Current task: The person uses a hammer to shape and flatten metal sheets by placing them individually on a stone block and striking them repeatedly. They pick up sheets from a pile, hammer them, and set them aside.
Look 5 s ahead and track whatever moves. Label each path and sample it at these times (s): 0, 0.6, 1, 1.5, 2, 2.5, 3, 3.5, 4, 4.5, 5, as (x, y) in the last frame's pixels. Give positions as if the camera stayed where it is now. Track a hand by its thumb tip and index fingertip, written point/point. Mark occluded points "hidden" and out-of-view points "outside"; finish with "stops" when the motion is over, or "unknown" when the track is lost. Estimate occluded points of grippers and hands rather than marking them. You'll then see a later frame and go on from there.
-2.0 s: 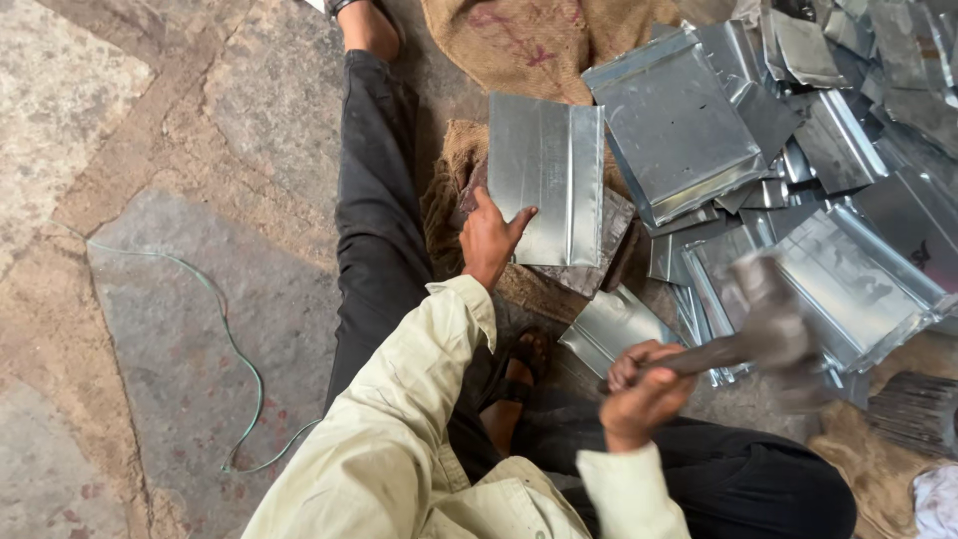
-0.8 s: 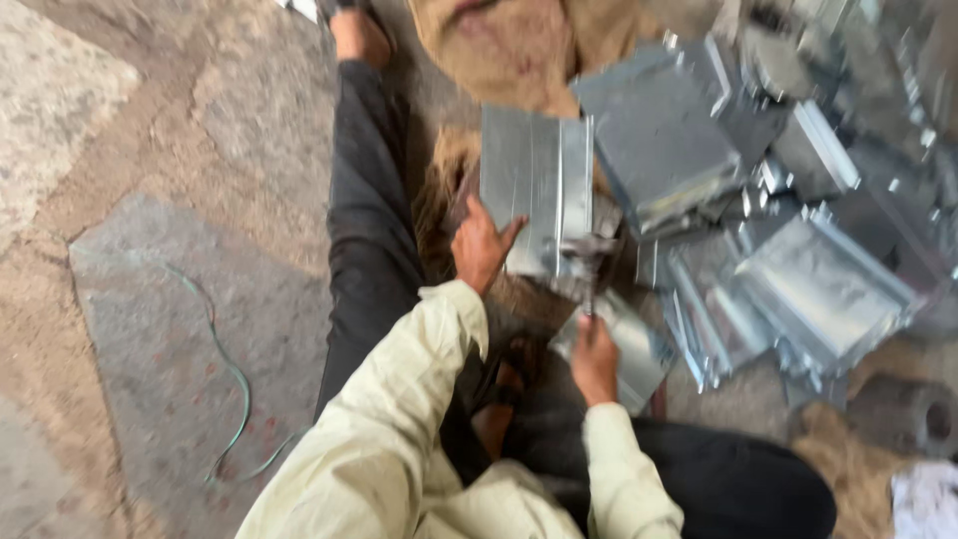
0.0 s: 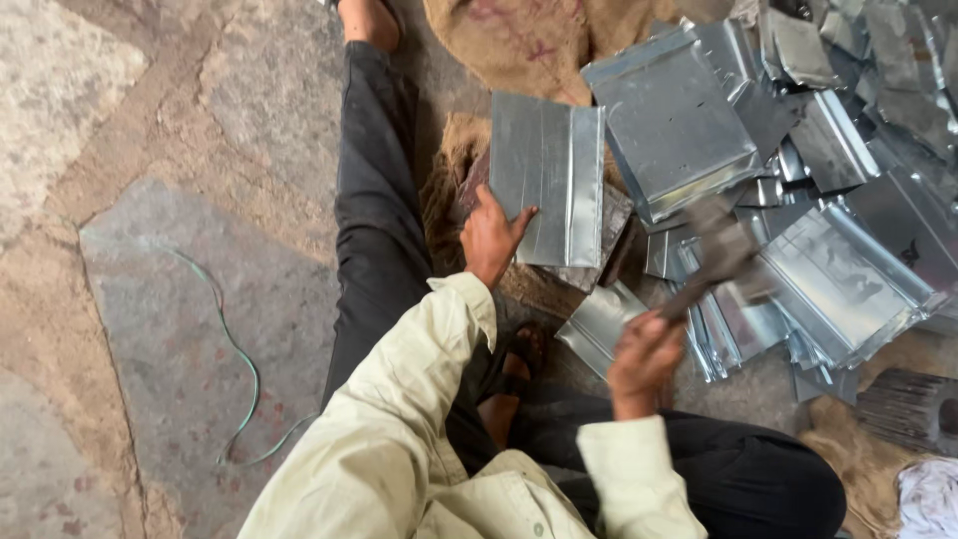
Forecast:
metal hammer: (696, 287) (608, 273) (618, 282) (633, 282) (600, 283) (629, 290) (609, 310) (618, 321) (752, 413) (659, 342) (804, 357)
ridged metal sheet: (548, 180) (549, 180) (551, 189) (556, 172) (550, 176) (552, 176) (550, 180) (551, 187) (565, 267) (553, 261) (530, 287)
left hand: (534, 208)/(489, 198) (540, 206)/(488, 190) (537, 208)/(487, 192) (541, 202)/(488, 182) (541, 207)/(489, 188) (540, 205)/(487, 186) (536, 209)/(488, 197) (523, 194)/(495, 182) (525, 226)/(545, 218) (509, 288)/(476, 236) (513, 333)/(492, 254)
right hand: (651, 321)/(636, 318) (609, 304)/(605, 315) (614, 309)/(618, 315) (614, 308)/(611, 310) (602, 311)/(607, 316) (625, 330)/(617, 342) (594, 337)/(597, 342) (621, 344)/(605, 360) (756, 425)/(717, 416) (652, 363)/(628, 366) (727, 362)/(694, 343)

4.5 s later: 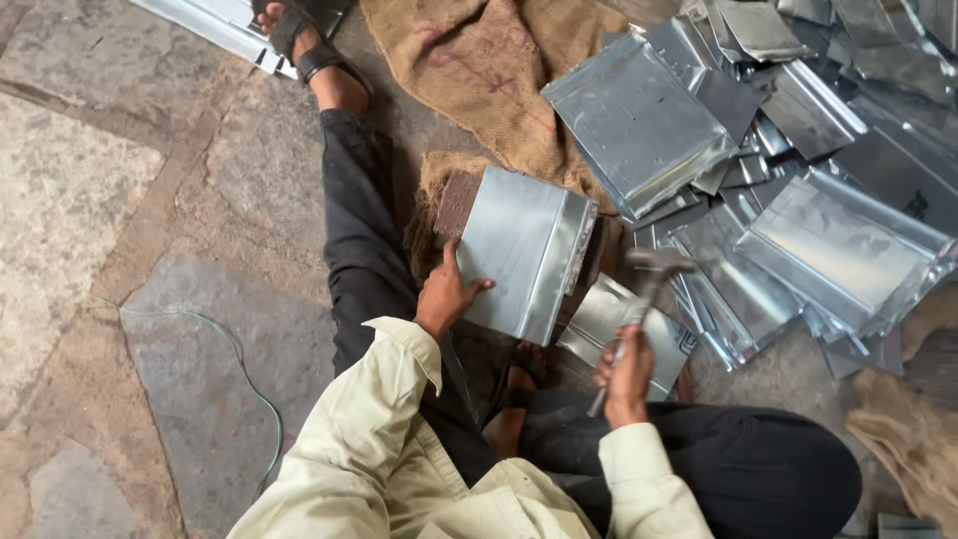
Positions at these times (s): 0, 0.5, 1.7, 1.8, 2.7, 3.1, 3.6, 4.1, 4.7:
metal hammer: (639, 311) (752, 290) (615, 246) (599, 266) (612, 236) (636, 255) (566, 251) (596, 255) (569, 237)
ridged metal sheet: (524, 255) (505, 281) (504, 265) (508, 269) (500, 211) (497, 168) stops
left hand: (488, 287)/(450, 245) (493, 325)/(463, 257) (495, 313)/(459, 251) (497, 308)/(460, 246) (499, 247)/(451, 199) (500, 209)/(449, 166) (498, 206)/(427, 177) (490, 205)/(443, 196) (488, 202)/(442, 194)
right hand: (635, 333)/(616, 341) (673, 308)/(649, 299) (598, 285)/(593, 304) (583, 295)/(581, 301) (602, 275)/(589, 299) (604, 281)/(586, 293) (564, 281)/(567, 294) (559, 293)/(554, 299) (573, 278)/(571, 296)

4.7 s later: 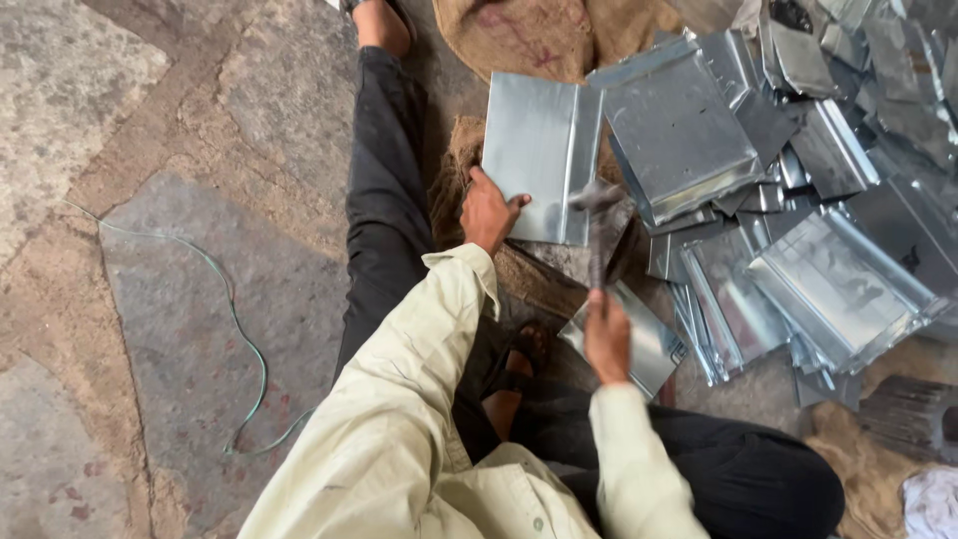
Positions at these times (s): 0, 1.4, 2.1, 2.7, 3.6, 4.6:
metal hammer: (599, 247) (591, 264) (593, 276) (592, 309) (618, 303) (618, 303)
ridged metal sheet: (540, 159) (532, 154) (526, 182) (387, 179) (252, 229) (252, 229)
ridged metal sheet with printed mark: (636, 338) (636, 338) (636, 338) (636, 338) (697, 367) (721, 305)
left hand: (530, 198)/(482, 181) (523, 199)/(477, 184) (524, 221)/(474, 200) (345, 251)/(341, 235) (340, 319)/(326, 318) (520, 232)/(559, 272)
right hand: (604, 293)/(595, 309) (596, 302)/(595, 302) (586, 313)/(586, 330) (556, 325)/(556, 346) (646, 362)/(629, 371) (695, 317)/(704, 323)

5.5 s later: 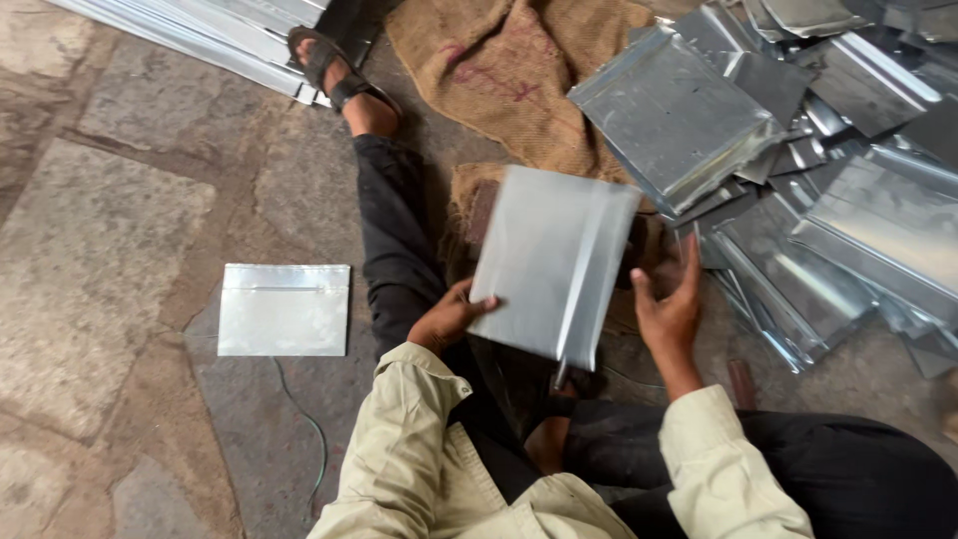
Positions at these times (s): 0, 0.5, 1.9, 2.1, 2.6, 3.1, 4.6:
metal hammer: (560, 376) (604, 291) (795, 387) (596, 280) (693, 319) (891, 435) (828, 379)
ridged metal sheet with printed mark: (552, 265) (521, 243) (554, 166) (552, 164) (550, 177) (548, 180) (543, 208)
left hand: (497, 302)/(499, 283) (490, 283)/(476, 271) (539, 176)/(493, 172) (537, 175)/(490, 169) (534, 185)/(490, 181) (532, 188)/(485, 185) (522, 215)/(476, 215)
right hand: (638, 274)/(691, 240) (600, 308)/(589, 312) (715, 375)/(683, 338) (616, 322)/(618, 334) (634, 339)/(628, 334) (840, 419)/(758, 373) (747, 351)/(718, 355)

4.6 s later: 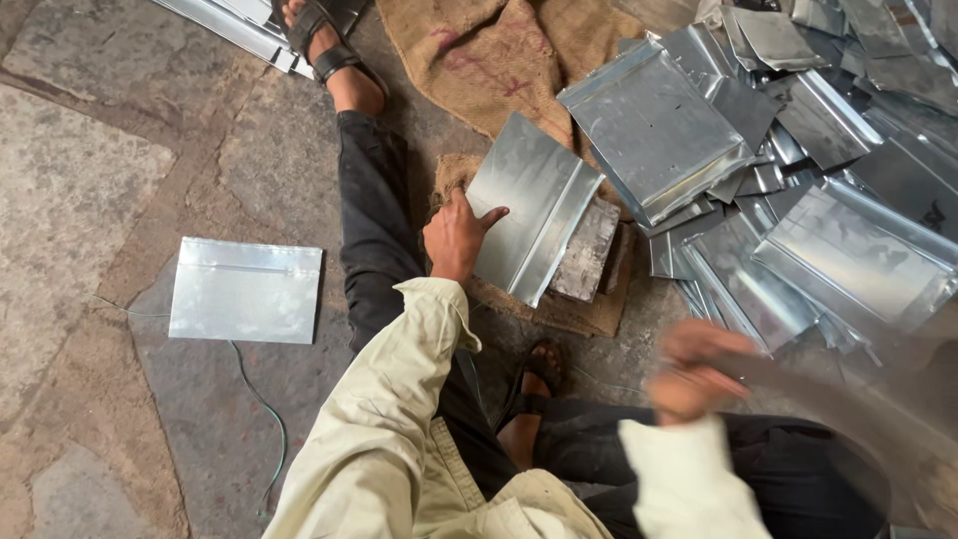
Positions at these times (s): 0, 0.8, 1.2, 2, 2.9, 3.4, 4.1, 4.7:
metal hammer: (801, 392) (601, 282) (865, 363) (791, 333) (651, 240) (637, 255) (656, 237) (735, 219)
ridged metal sheet with printed mark: (530, 208) (524, 219) (523, 227) (521, 241) stops
left hand: (508, 214)/(460, 210) (501, 223)/(455, 218) (498, 227)/(451, 225) (493, 243)/(447, 246) (494, 243)/(448, 246) (493, 249)/(448, 255) stops
right hand: (725, 362)/(696, 364) (620, 316)/(614, 332) (781, 346)/(746, 319) (715, 322)/(693, 312) (654, 276)/(641, 294) (629, 281)/(626, 298) (664, 274)/(652, 295) (722, 267)/(698, 279)

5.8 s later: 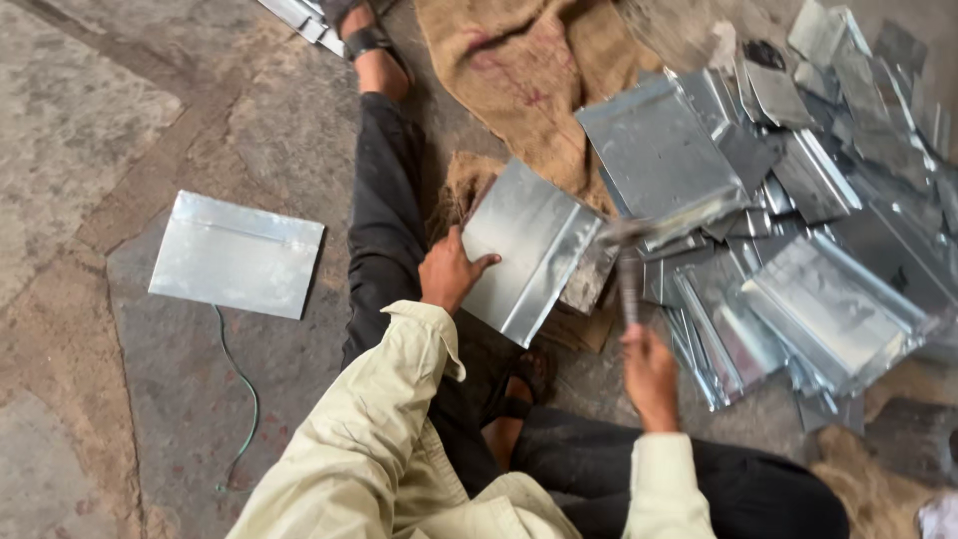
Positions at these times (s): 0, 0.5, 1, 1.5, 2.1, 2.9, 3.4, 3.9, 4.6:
metal hammer: (629, 287) (603, 308) (778, 372) (831, 382) (816, 403) (608, 325) (734, 342) (802, 388) (651, 327)
ridged metal sheet with printed mark: (527, 252) (528, 245) (528, 241) (525, 236) (527, 225) (535, 221) (530, 208) (537, 199) (540, 185)
left hand: (499, 255)/(454, 235) (498, 272)/(480, 210) (497, 268)/(483, 219) (501, 254)/(485, 210) (507, 273)/(488, 203) (515, 264)/(491, 205) (514, 248)/(489, 194) (522, 236)/(495, 182) (519, 225)/(495, 175)
right hand: (634, 328)/(625, 342) (606, 342)/(602, 357) (678, 370)/(656, 370) (761, 393)/(723, 370) (756, 411)/(713, 382) (597, 357)/(589, 367) (657, 367)/(648, 359) (717, 401)/(684, 382) (610, 362)/(598, 362)

